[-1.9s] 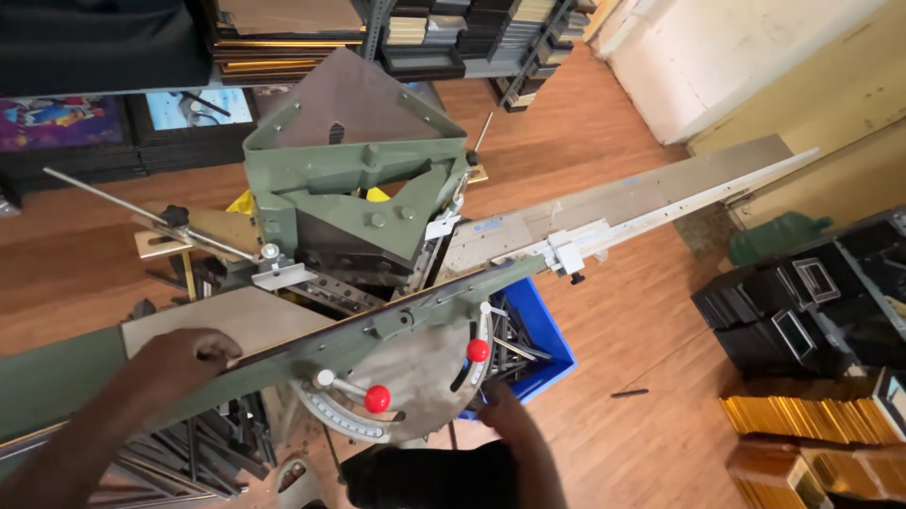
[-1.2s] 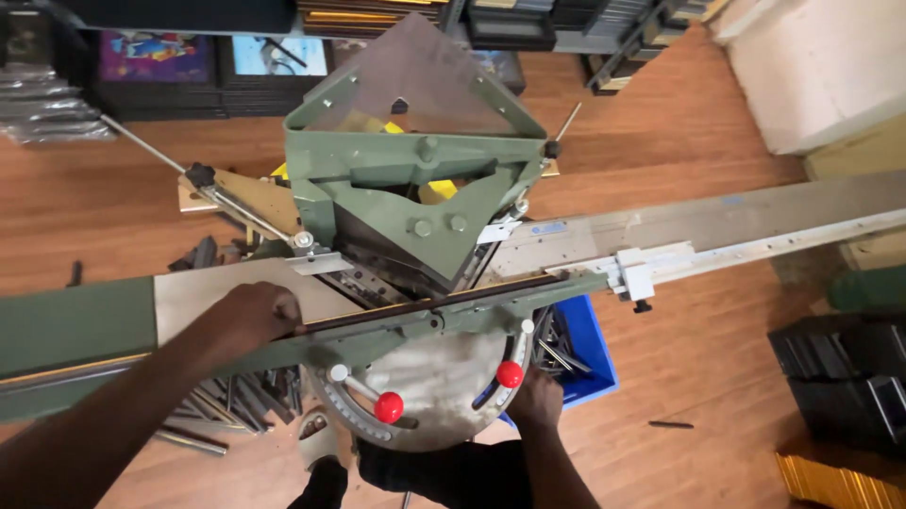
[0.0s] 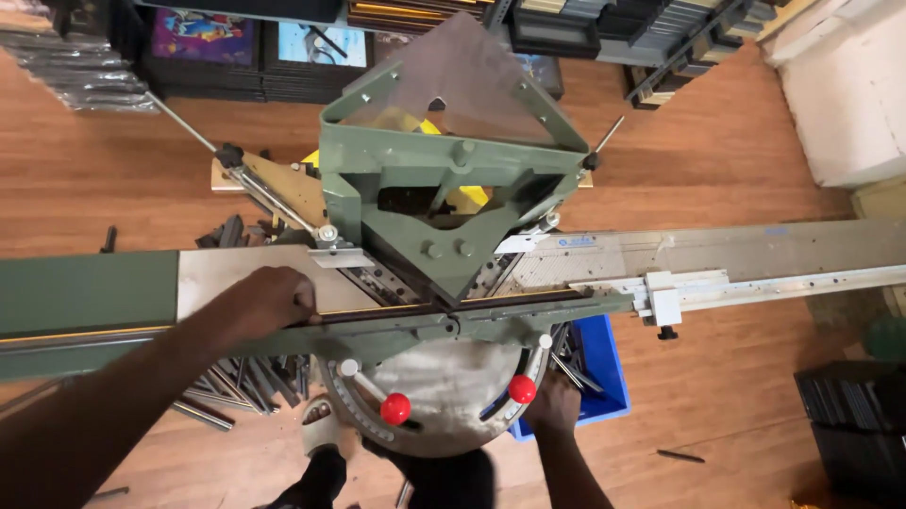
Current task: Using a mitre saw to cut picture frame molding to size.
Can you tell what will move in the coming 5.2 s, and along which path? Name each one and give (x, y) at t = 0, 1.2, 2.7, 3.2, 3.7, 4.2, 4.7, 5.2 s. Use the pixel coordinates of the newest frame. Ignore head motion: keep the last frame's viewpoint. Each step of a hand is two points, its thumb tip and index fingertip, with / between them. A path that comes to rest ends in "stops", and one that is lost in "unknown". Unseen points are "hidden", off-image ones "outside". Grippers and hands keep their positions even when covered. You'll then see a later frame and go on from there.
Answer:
long black and gold molding strip: (320, 317) (318, 323) (284, 317) (343, 313) (316, 323) (309, 331) stops
short black molding piece: hidden (511, 302) (730, 351) (592, 377) hidden hidden hidden hidden
lever with red ball knob: (551, 402) (553, 395) (512, 459) (512, 459) (500, 460) (535, 437) (532, 438) (542, 420)
green V-shaped cutter head: (446, 232) (437, 241) (453, 194) (453, 194) (444, 199) (440, 235) (445, 228) (437, 239)
left hand: (314, 318)/(308, 316) (312, 325)/(303, 323) (271, 316)/(275, 317) (370, 304)/(371, 289) (307, 320)/(305, 320) (300, 327)/(290, 324) (303, 326)/(295, 324) (295, 324)/(289, 326)
right hand: (523, 385)/(534, 382) (523, 381)/(536, 368) (630, 351)/(643, 356) (582, 408)/(599, 418) (479, 425)/(495, 429) (512, 411)/(523, 416) (511, 411)/(526, 413) (517, 399)/(527, 396)

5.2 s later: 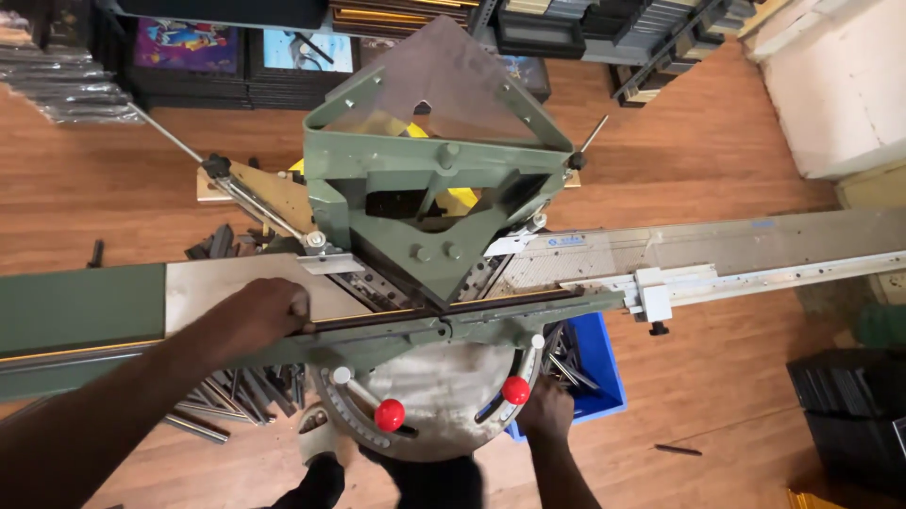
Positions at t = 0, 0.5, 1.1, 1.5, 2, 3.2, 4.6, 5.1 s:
long black and gold molding strip: (314, 325) (318, 323) (317, 320) (313, 316) (289, 326) (295, 318) (310, 329) (312, 324)
lever with red ball knob: (545, 407) (549, 401) (552, 400) (488, 463) (496, 476) (496, 460) (540, 410) (536, 414)
green V-shaped cutter head: (437, 235) (454, 223) (442, 237) (441, 201) (434, 193) (434, 193) (441, 221) (425, 238)
left hand: (303, 321)/(296, 323) (306, 321)/(299, 319) (309, 320)/(300, 317) (310, 319)/(300, 313) (291, 323)/(295, 315) (277, 320)/(281, 315) (293, 325)/(301, 329) (295, 322)/(296, 319)
right hand: (520, 389)/(529, 386) (519, 382)/(531, 382) (528, 380)/(540, 369) (464, 415)/(485, 414) (557, 305)/(533, 287) (463, 451)/(477, 424) (514, 387)/(522, 389) (513, 386)/(526, 383)

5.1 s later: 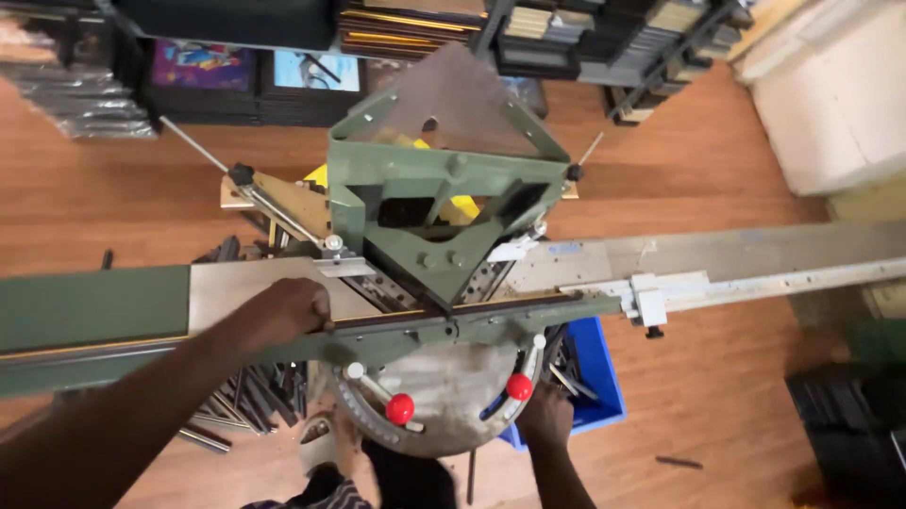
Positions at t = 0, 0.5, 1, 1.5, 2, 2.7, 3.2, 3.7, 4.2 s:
long black and gold molding strip: (334, 322) (338, 320) (330, 317) (298, 324) (253, 315) (333, 315) (334, 318) (322, 329) (328, 324)
short black molding piece: hidden hidden (515, 293) (515, 293) (540, 295) (605, 384) hidden hidden hidden
lever with red ball knob: (545, 414) (556, 397) (541, 418) (514, 461) (514, 461) (514, 461) (503, 455) (538, 427) (533, 431)
green V-shaped cutter head: (443, 242) (459, 231) (445, 230) (456, 199) (456, 199) (456, 199) (449, 200) (448, 231) (443, 232)
left hand: (318, 320)/(319, 317) (321, 316)/(323, 318) (322, 317)/(326, 316) (309, 322)/(308, 312) (229, 311)/(245, 311) (344, 303)/(351, 295) (321, 318)/(321, 316) (309, 326)/(311, 322) (315, 322)/(315, 319)
right hand: (522, 388)/(534, 386) (527, 379)/(540, 375) (520, 391)/(532, 395) (567, 375)/(573, 348) (584, 305)/(569, 294) (584, 414)/(606, 413) (479, 421)/(488, 418) (514, 403)/(523, 402) (506, 404)/(520, 409)

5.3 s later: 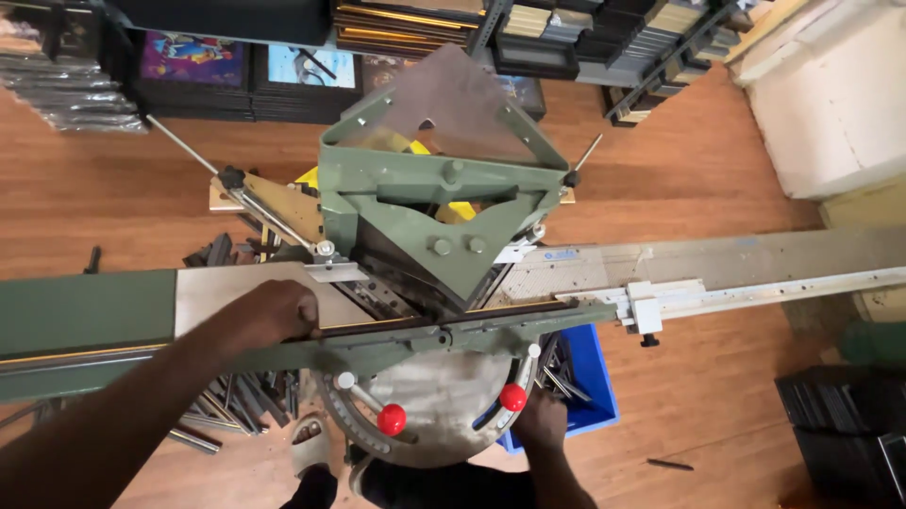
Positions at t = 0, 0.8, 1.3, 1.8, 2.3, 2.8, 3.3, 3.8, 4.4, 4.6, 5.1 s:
long black and gold molding strip: (323, 332) (320, 324) (325, 311) (247, 318) (328, 312) (335, 320) (340, 328) (328, 329) stops
short black molding piece: hidden (507, 302) (507, 302) (517, 308) (619, 422) hidden hidden hidden hidden hidden hidden
lever with red ball knob: (539, 420) (544, 414) (473, 489) (473, 489) (473, 489) (487, 483) (519, 456) (531, 444) (536, 432) stops
green V-shaped cutter head: (453, 232) (439, 244) (449, 202) (449, 202) (449, 202) (449, 202) (452, 216) (435, 246) (451, 234) (441, 247) (447, 235)
left hand: (308, 329)/(309, 325) (311, 326)/(308, 319) (304, 328)/(303, 320) (199, 334)/(207, 330) (359, 311)/(364, 309) (308, 328)/(317, 323) (316, 327)/(320, 333) (306, 330)/(315, 333) stops
right hand: (512, 398)/(521, 395) (516, 399)/(525, 393) (480, 437)/(491, 413) (556, 318)/(544, 311) (567, 421)/(566, 432) (461, 470)/(479, 457) (496, 425)/(514, 420) (505, 416)/(518, 415) (508, 409)/(519, 410) (508, 412)/(523, 411) (513, 407)/(525, 404)

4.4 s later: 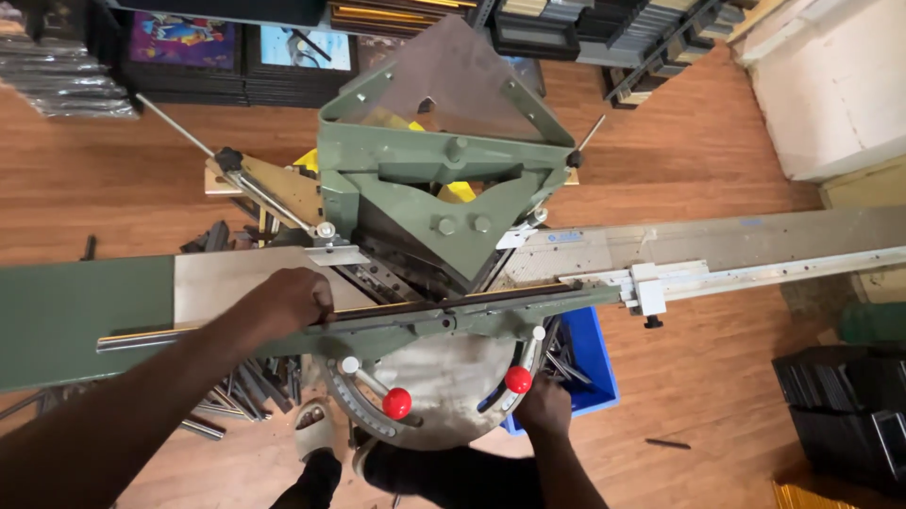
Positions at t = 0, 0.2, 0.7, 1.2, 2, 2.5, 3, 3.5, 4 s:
long black and gold molding strip: (338, 315) (337, 316) (339, 312) (337, 313) (330, 323) (329, 321) (265, 304) (217, 335) (174, 299)
short black molding piece: hidden hidden hidden hidden hidden (522, 298) (522, 298) (522, 298) (648, 265)
lever with red ball knob: (544, 406) (542, 409) (540, 405) (548, 388) (551, 380) (558, 388) (508, 458) stops
green V-shaped cutter head: (457, 213) (448, 227) (453, 215) (444, 228) (449, 230) (441, 240) (475, 195) (421, 165) (421, 165)
left hand: (319, 312)/(326, 315) (319, 312)/(326, 315) (320, 309)/(326, 308) (319, 305)/(324, 307) (313, 314)/(321, 313) (323, 316)/(328, 318) (291, 308)/(292, 304) (241, 368)/(238, 349) outside
right hand: (514, 385)/(526, 386) (515, 388)/(529, 387) (519, 383)/(531, 380) (517, 374)/(528, 371) (525, 371)/(531, 366) (523, 370)/(533, 349) (489, 424)/(508, 409) (583, 331)/(586, 296) (590, 284)/(601, 277)

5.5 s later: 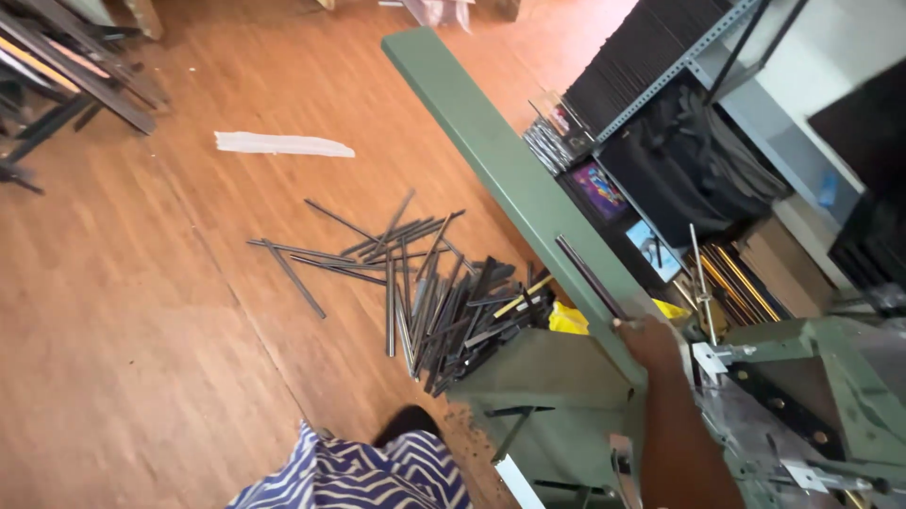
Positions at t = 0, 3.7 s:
left hand: (129, 470)/(134, 462) outside
right hand: (614, 324)/(640, 324) (266, 242)/(272, 239)

